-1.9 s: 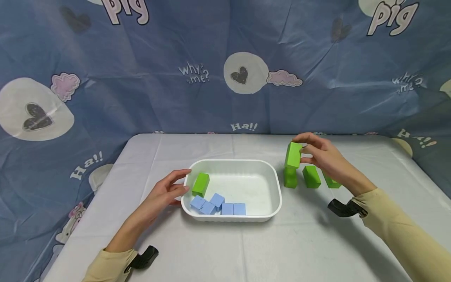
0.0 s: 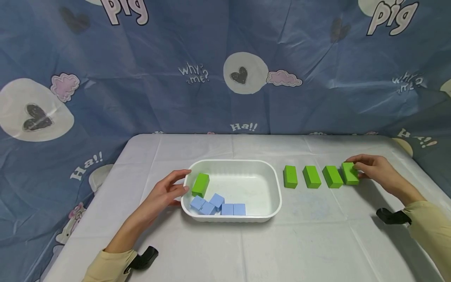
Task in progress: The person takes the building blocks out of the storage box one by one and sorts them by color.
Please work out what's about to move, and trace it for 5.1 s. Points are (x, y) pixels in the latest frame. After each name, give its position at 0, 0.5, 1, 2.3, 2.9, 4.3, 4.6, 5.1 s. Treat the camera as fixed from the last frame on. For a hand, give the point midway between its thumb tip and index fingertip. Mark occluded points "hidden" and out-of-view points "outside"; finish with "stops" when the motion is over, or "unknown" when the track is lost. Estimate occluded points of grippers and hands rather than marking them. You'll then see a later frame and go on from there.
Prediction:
right hand: (345, 163) (345, 164) (346, 163) (314, 153) (280, 155) (219, 171) (207, 176) (198, 179)

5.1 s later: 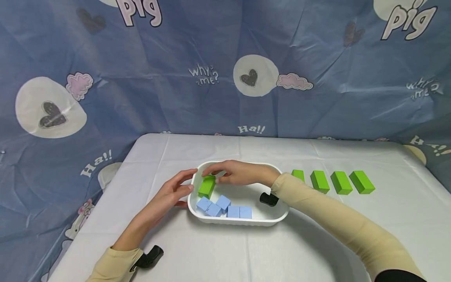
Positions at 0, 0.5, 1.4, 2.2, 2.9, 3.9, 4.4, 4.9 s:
green rectangular block: (206, 186) (209, 190) (210, 190) (213, 183) (224, 176) (260, 167) (283, 164) (298, 167)
right hand: (206, 180) (209, 188) (209, 188) (213, 181) (224, 175) (261, 167) (285, 165) (297, 164)

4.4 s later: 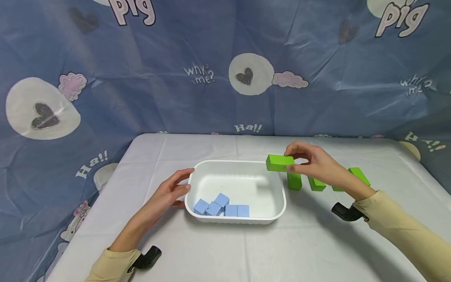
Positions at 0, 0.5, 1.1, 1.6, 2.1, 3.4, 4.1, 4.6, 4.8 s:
green rectangular block: (280, 163) (294, 165) (324, 158) (348, 156) (367, 157) (378, 177) stops
right hand: (281, 164) (293, 162) (324, 156) (347, 157) (366, 160) (376, 176) (372, 177) (379, 170) (378, 167)

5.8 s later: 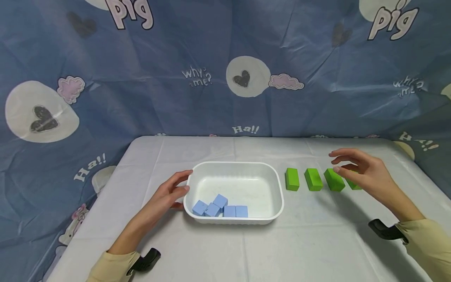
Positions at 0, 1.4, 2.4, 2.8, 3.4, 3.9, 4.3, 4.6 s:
light blue cube: (242, 211) (242, 211) (240, 210) (240, 207) (241, 196) (258, 187) (280, 189) (296, 193)
right hand: (330, 163) (243, 206) (237, 212) (236, 209) (236, 198) (254, 189) (276, 190) (291, 195)

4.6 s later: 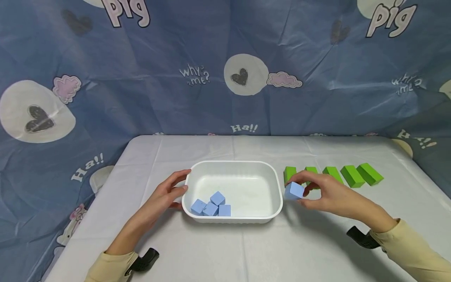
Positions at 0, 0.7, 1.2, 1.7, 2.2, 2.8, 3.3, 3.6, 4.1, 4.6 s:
light blue cube: (295, 192) (299, 209) stops
right hand: (289, 193) (294, 212) (294, 209) (288, 193) (261, 188) (233, 186) (212, 191) (211, 196) (212, 202) (208, 199)

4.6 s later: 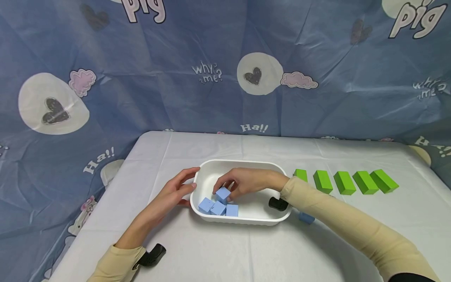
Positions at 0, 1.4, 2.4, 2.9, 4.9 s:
light blue cube: (223, 195) (233, 182) (275, 178) (298, 180) (334, 212)
right hand: (217, 198) (225, 185) (267, 179) (291, 181) (326, 210)

